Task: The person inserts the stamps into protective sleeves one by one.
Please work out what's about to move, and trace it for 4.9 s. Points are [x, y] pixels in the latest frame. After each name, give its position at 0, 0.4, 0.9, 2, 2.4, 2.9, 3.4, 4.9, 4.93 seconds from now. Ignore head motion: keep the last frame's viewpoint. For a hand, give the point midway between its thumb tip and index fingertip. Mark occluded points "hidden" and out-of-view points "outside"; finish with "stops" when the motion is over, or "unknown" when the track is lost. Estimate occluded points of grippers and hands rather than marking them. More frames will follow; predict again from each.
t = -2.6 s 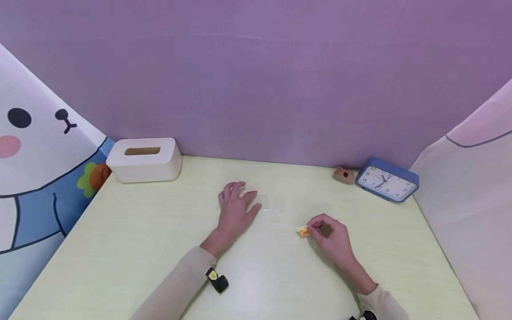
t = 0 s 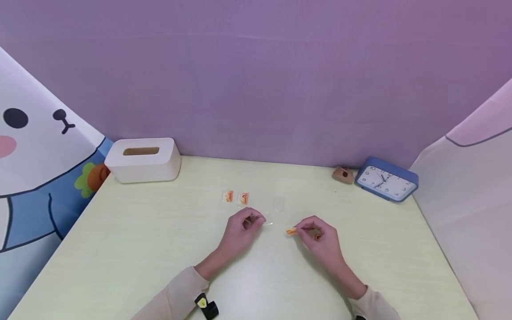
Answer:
orange postage stamp: [291, 231] [286, 232] [285, 228] [282, 220] [281, 220] [280, 222] [278, 226] stops
left hand: [263, 221] [265, 224] [266, 225] [267, 227] [267, 228] [267, 226] [267, 226] [269, 232] [269, 231]
right hand: [296, 230] [291, 229] [289, 226] [288, 222] [287, 222] [284, 224] [283, 227] stops

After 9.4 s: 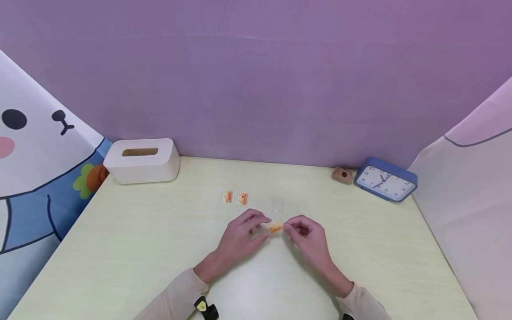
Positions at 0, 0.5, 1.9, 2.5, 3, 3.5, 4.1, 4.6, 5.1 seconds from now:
orange postage stamp: [276, 228] [276, 232] [261, 202] stops
clear plastic stamp sleeve: [275, 228] [276, 232] [261, 202] stops
orange postage stamp: hidden hidden hidden hidden [319, 241] [319, 242] [319, 244] [316, 235] [313, 230]
left hand: [269, 230] [269, 233] [252, 203] [254, 200] [254, 197] [264, 204] [274, 203] stops
right hand: [283, 227] [280, 230] [301, 226] [305, 224] [314, 224] [317, 236] [317, 241] [317, 232] [318, 229]

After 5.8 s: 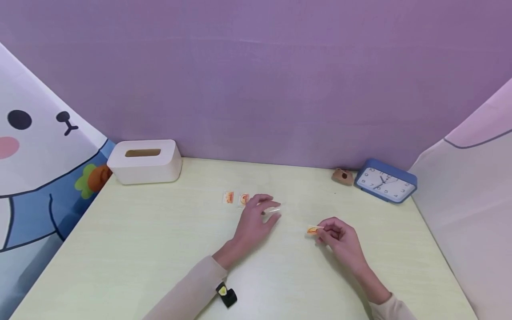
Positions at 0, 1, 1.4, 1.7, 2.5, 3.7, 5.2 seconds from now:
orange postage stamp: [313, 230] [298, 234] [292, 231] [288, 228] [286, 224] [282, 230] [283, 234]
clear plastic stamp sleeve: [273, 210] [270, 220] [272, 223] [272, 225] [274, 228] [274, 230] [276, 234]
left hand: [278, 211] [267, 223] [267, 222] [269, 225] [271, 230] [271, 232] [273, 236]
right hand: [317, 231] [301, 234] [296, 231] [292, 227] [291, 223] [285, 231] [283, 234]

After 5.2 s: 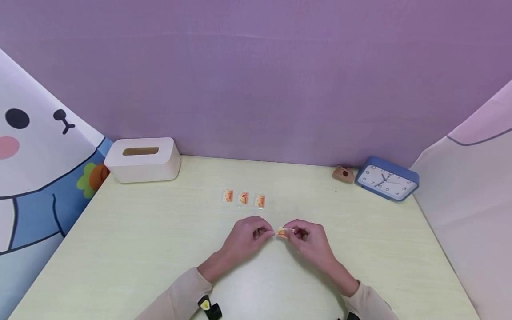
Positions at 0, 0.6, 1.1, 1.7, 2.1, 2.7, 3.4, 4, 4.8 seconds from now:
orange postage stamp: [282, 233] [281, 233] [280, 227] [281, 227] [282, 226] [280, 223] [281, 224] stops

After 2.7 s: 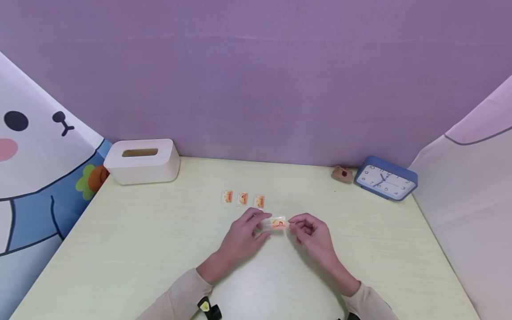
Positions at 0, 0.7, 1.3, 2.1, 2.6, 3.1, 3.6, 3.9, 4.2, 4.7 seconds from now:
orange postage stamp: [279, 223] [280, 225] [279, 227] [279, 228] [277, 230] [277, 230] [276, 228] [277, 230] [279, 230] [280, 237]
clear plastic stamp sleeve: [272, 224] [273, 225] [274, 227] [275, 229] [275, 230] [275, 230] [275, 228] [276, 230] [278, 230] [280, 236]

